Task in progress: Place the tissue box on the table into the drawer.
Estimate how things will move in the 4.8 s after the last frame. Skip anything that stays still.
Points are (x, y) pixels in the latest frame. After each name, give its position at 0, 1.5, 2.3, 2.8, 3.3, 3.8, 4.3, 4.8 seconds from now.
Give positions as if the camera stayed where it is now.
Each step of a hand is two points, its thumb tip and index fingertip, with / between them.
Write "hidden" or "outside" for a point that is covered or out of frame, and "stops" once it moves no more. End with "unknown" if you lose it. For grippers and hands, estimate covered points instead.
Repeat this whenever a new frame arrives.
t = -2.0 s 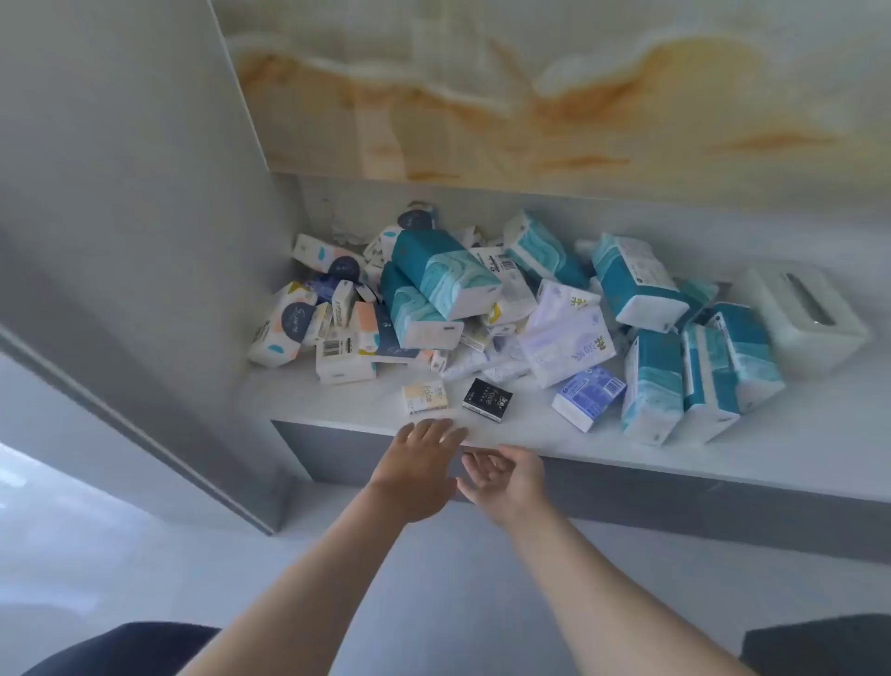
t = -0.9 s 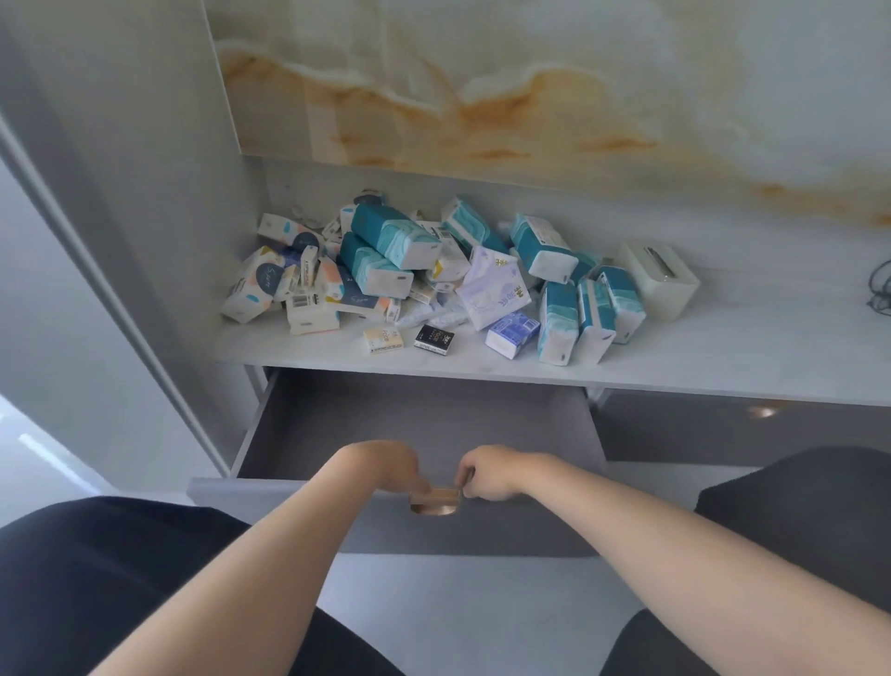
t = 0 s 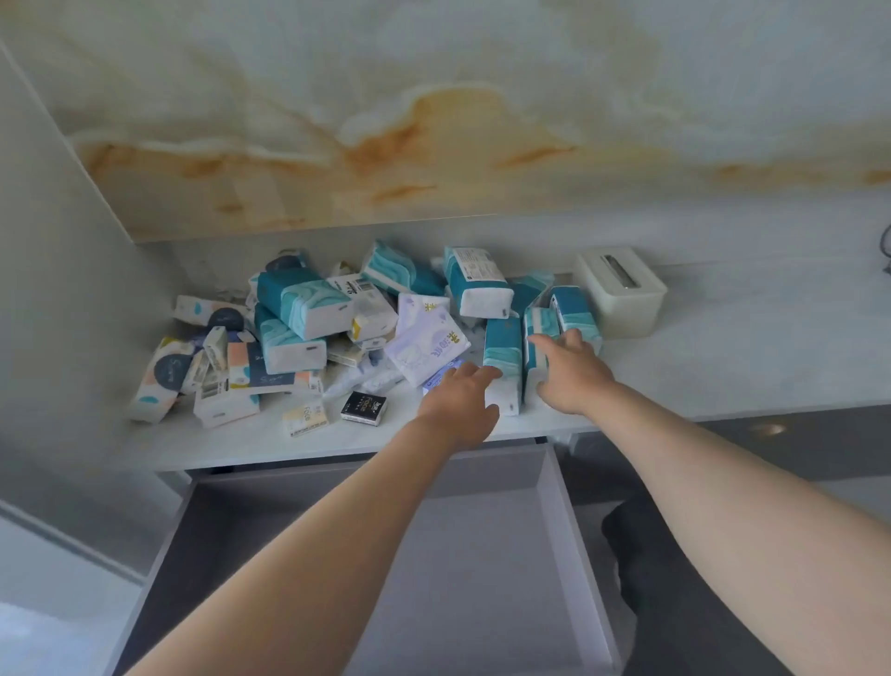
teal tissue pack: (540, 346) (284, 520) (198, 519) (184, 528) (172, 529) stops
teal tissue pack: (303, 301) (303, 301) (303, 301) (303, 301) (296, 300) (227, 308) (175, 506) (213, 591)
left hand: (490, 403)/(497, 368) (294, 549)/(299, 460) (182, 542)/(195, 501) (197, 511)/(196, 492) (228, 372)/(227, 340) (242, 379)/(202, 298) (151, 511)/(136, 436) (149, 581)/(169, 530)
right hand: (543, 383)/(531, 337) (287, 533)/(300, 444) (192, 540)/(238, 487) (227, 496)/(209, 498) (320, 349)/(307, 278) (210, 340)/(230, 304) (152, 504)/(137, 415) (180, 624)/(195, 553)

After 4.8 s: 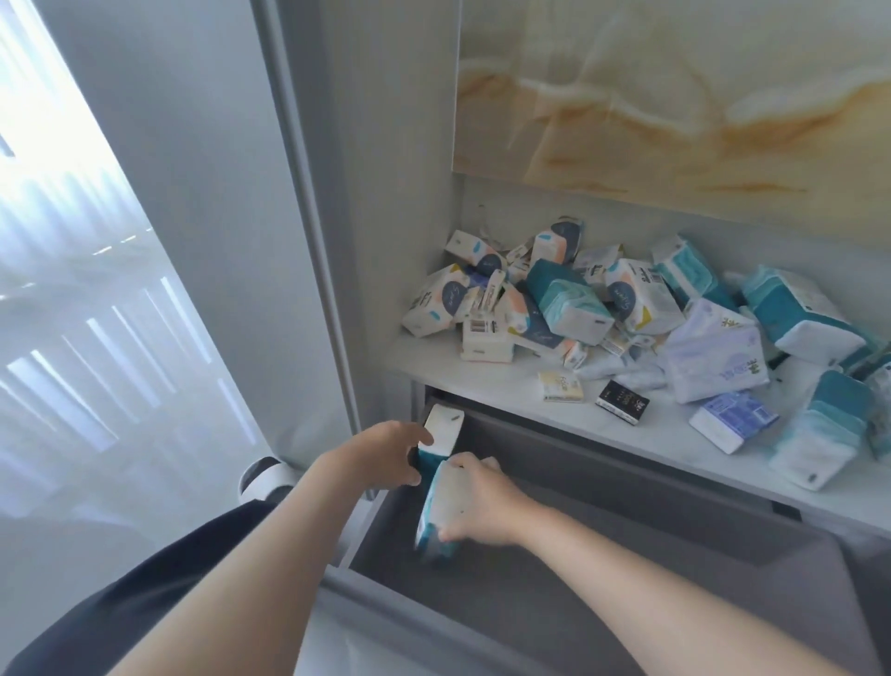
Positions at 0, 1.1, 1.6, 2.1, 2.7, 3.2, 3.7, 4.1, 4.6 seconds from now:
teal tissue pack: (443, 509) (421, 500) (421, 500) (421, 500) (421, 500) (425, 483) (425, 464) (428, 486) (428, 486)
teal tissue pack: (568, 302) (568, 302) (575, 298) (556, 365) (467, 487) (483, 543) (402, 536) (397, 555) (397, 555)
left hand: (418, 476)/(433, 438) (504, 356)/(512, 339) (575, 291)/(564, 301) (542, 400)/(502, 315) (470, 510)/(443, 465) (411, 506)/(438, 505) (386, 472)/(416, 473) (381, 534)/(419, 477) (410, 516)/(429, 457)
right hand: (443, 529)/(451, 469) (543, 369)/(528, 345) (598, 339)/(596, 304) (589, 378)/(604, 337) (478, 505)/(487, 418) (473, 551)/(470, 481) (389, 580)/(403, 487) (411, 552)/(414, 490) (451, 525)/(450, 459)

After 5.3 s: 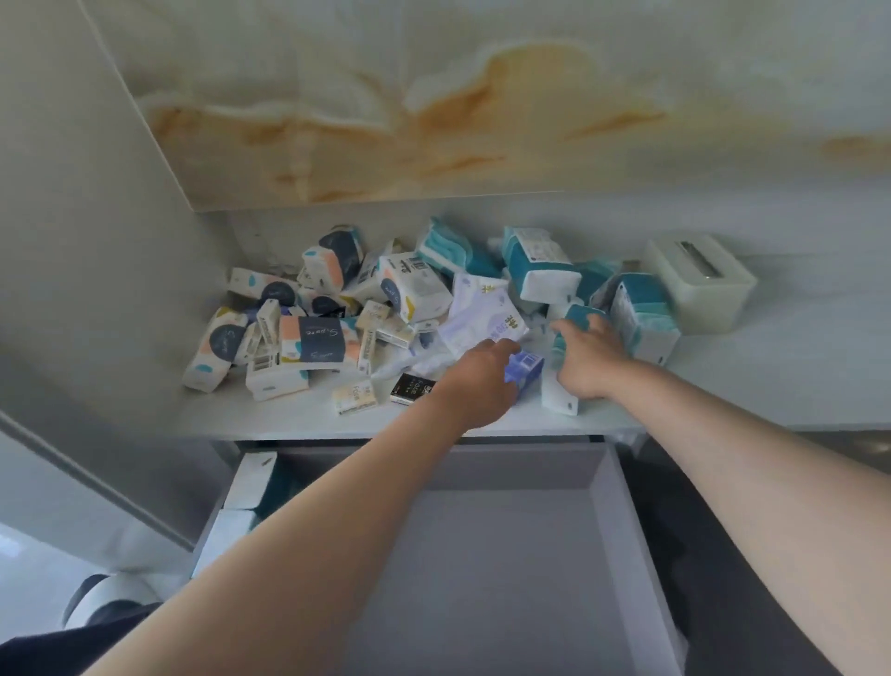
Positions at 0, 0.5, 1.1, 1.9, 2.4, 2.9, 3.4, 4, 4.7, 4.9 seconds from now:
teal tissue pack: (565, 358) (548, 362) (464, 430) (327, 535) (304, 500) (293, 484) stops
teal tissue pack: (645, 319) (645, 319) (645, 319) (645, 319) (645, 319) (645, 319) (645, 319) (636, 307) (600, 352) (576, 362)
left hand: (507, 380)/(515, 350) (568, 389)/(537, 359) (419, 457)/(425, 425) (269, 566)/(281, 494) (242, 535)/(256, 482) (252, 528)/(269, 473) (341, 437)/(335, 428) (607, 332)/(597, 316) (657, 383)/(599, 340) (605, 377)/(572, 351)
right hand: (569, 370)/(554, 322) (576, 374)/(552, 340) (491, 420)/(485, 391) (316, 551)/(325, 479) (282, 531)/(301, 462) (285, 526)/(302, 470) (380, 431)/(365, 420) (632, 346)/(630, 305) (641, 363)/(623, 360) (634, 367)/(608, 351)

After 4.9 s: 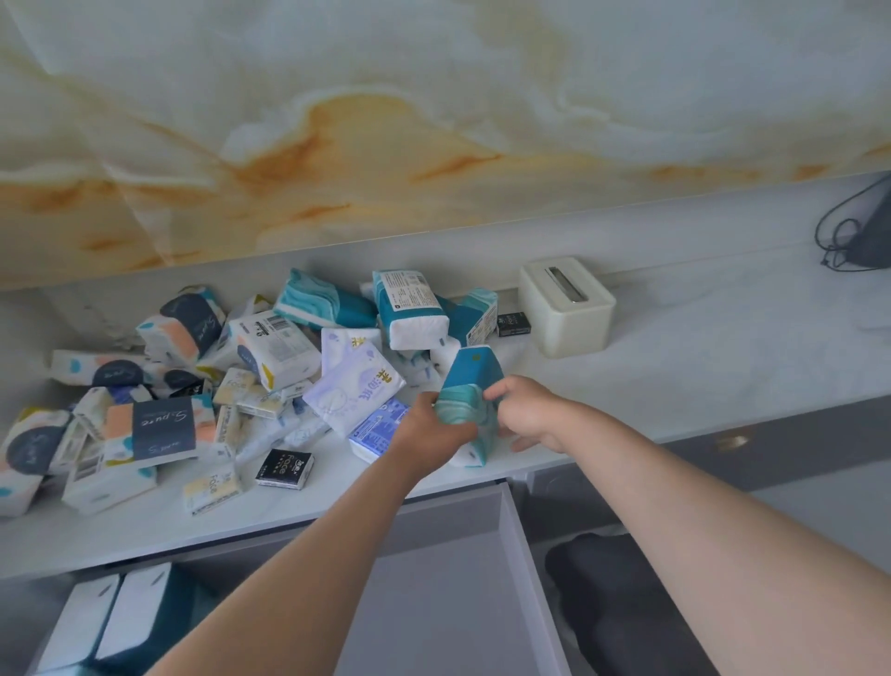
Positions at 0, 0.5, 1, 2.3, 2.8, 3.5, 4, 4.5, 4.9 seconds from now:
teal tissue pack: (468, 400) (404, 443) (235, 627) outside hidden hidden hidden outside outside
teal tissue pack: (409, 309) (409, 309) (409, 309) (409, 309) (409, 309) (398, 307) (322, 384) (151, 606) outside
left hand: (477, 427)/(448, 400) (397, 520)/(375, 450) outside/(200, 551) outside/(98, 630) (289, 405)/(283, 370) (383, 309)/(366, 297) (277, 426)/(286, 394) (141, 603)/(116, 550) outside
right hand: (506, 410)/(482, 395) (408, 411)/(409, 412) (218, 665)/(207, 549) outside/(134, 600) (369, 380)/(360, 360) (431, 341)/(412, 313) (328, 390)/(327, 372) (122, 646)/(168, 530) outside/(94, 624)

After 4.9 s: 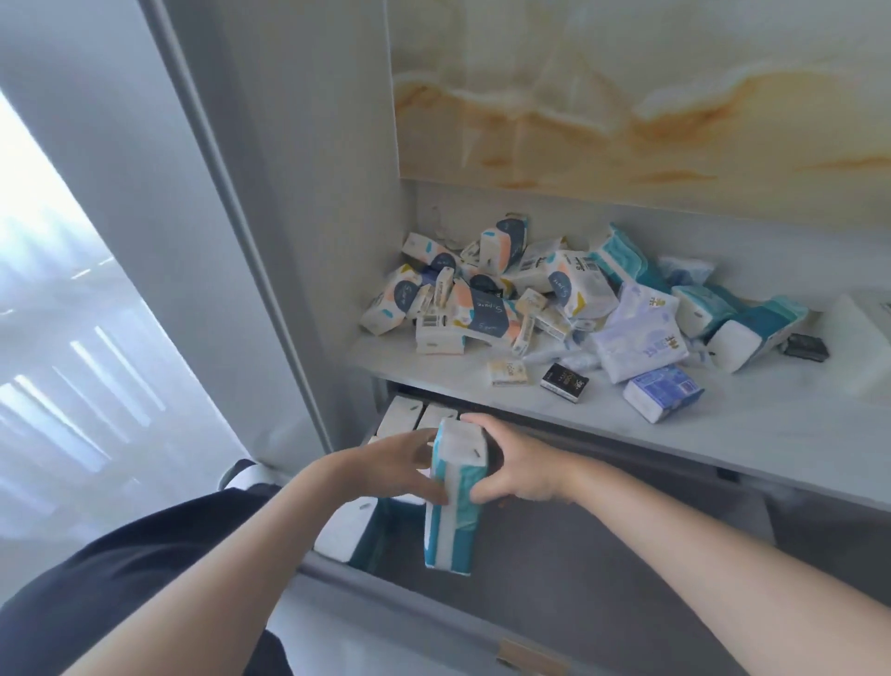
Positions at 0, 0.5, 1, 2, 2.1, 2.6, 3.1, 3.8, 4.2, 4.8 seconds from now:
teal tissue pack: (454, 495) (413, 534) (393, 541) stops
teal tissue pack: (757, 333) (757, 333) (757, 333) (757, 333) (757, 333) (752, 340) (768, 382) (726, 386) (669, 473) (586, 517)
teal tissue pack: (706, 309) (706, 309) (706, 309) (706, 309) (706, 309) (717, 301) (723, 308) (691, 283) (570, 408) (521, 578)
left hand: (446, 504)/(462, 451) (366, 492)/(415, 483) (372, 523)/(413, 479) (646, 340)/(656, 322) (679, 328)/(689, 307) (737, 343)/(746, 320) (732, 325)/(711, 301) (685, 305)/(663, 279) (548, 416)/(522, 397) (498, 612)/(494, 558)
right hand: (474, 498)/(462, 418) (418, 580)/(413, 487) (417, 548)/(437, 476) (690, 334)/(675, 325) (725, 337)/(718, 318) (777, 348)/(757, 311) (774, 334)/(784, 333) (719, 347)/(734, 329) (637, 427)/(632, 402) (560, 501)/(566, 468)

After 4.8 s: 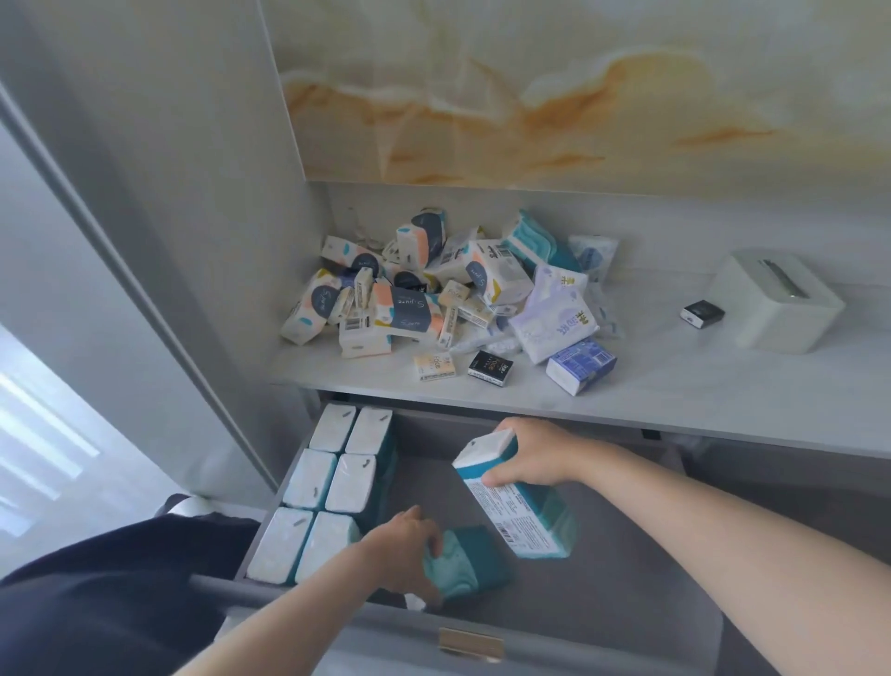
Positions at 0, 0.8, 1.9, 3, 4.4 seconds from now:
teal tissue pack: (515, 495) (422, 470) (405, 440) stops
teal tissue pack: (461, 565) (442, 567) (443, 568) (415, 523) (392, 488)
left hand: (441, 602)/(436, 550) (409, 490)/(416, 419) (418, 499)/(423, 496) (415, 549)/(406, 500) (423, 380)/(424, 349)
right hand: (484, 484)/(491, 451) (428, 492)/(424, 416) (470, 575)/(464, 509) (414, 515)/(439, 467) (449, 371)/(441, 348)

